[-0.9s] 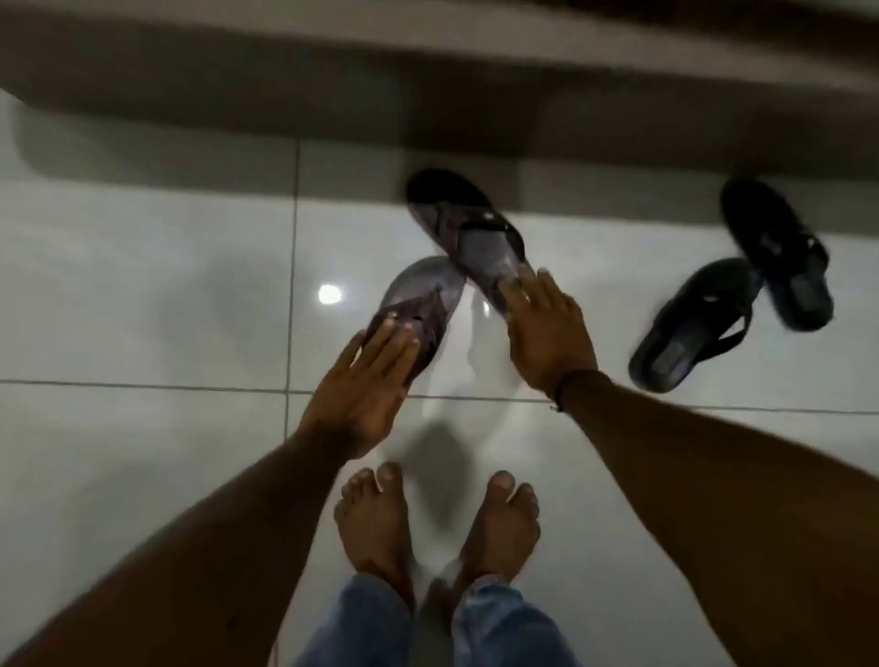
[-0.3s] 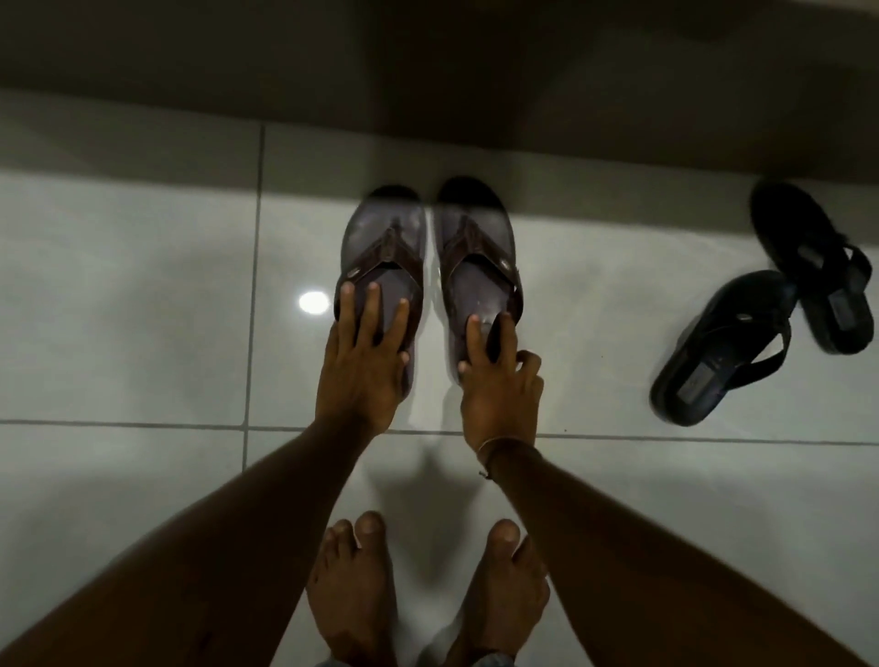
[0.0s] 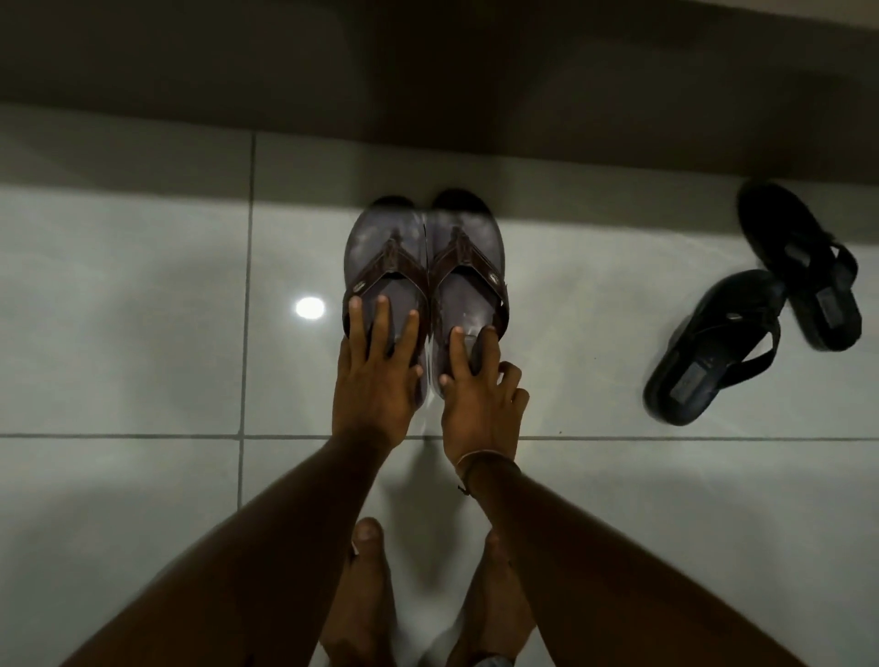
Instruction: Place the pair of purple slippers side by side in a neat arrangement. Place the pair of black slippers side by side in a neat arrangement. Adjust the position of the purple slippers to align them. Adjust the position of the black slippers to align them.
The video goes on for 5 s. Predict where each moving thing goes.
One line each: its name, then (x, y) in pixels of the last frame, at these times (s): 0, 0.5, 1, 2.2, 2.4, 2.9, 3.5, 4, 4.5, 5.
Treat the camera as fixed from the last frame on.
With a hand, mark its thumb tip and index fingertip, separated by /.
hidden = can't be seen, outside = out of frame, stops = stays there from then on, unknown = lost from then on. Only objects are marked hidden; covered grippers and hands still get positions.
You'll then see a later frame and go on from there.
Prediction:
purple slipper with brown strap: (386, 296) (381, 318) (381, 318) (381, 318) (381, 318) (385, 307) (379, 324) stops
purple slipper with brown strap: (467, 286) (463, 300) (463, 300) (463, 300) (463, 300) (465, 298) (458, 323) stops
black slipper: (714, 347) (714, 347) (722, 325) (745, 302) (745, 302) (745, 302) (745, 302) (745, 302) (761, 303) (730, 316)
black slipper: (801, 264) (801, 264) (817, 263) (813, 294) (813, 294) (813, 294) (813, 294) (813, 294) (831, 299) (799, 312)
left hand: (421, 363)/(407, 309) (597, 445)/(612, 381) (715, 393)/(731, 351) (616, 422)/(595, 370) (431, 404)/(403, 361) (396, 399)/(371, 333) (384, 415)/(363, 350) (463, 415)/(444, 360) (773, 390)/(753, 339) (745, 396)/(736, 333)
right hand: (449, 379)/(466, 332) (665, 417)/(682, 376) (823, 340)/(827, 297) (645, 394)/(636, 362) (509, 379)/(513, 340) (466, 380)/(476, 327) (458, 406)/(469, 350) (593, 408)/(617, 368) (843, 379)/(845, 349) (802, 379)/(814, 339)

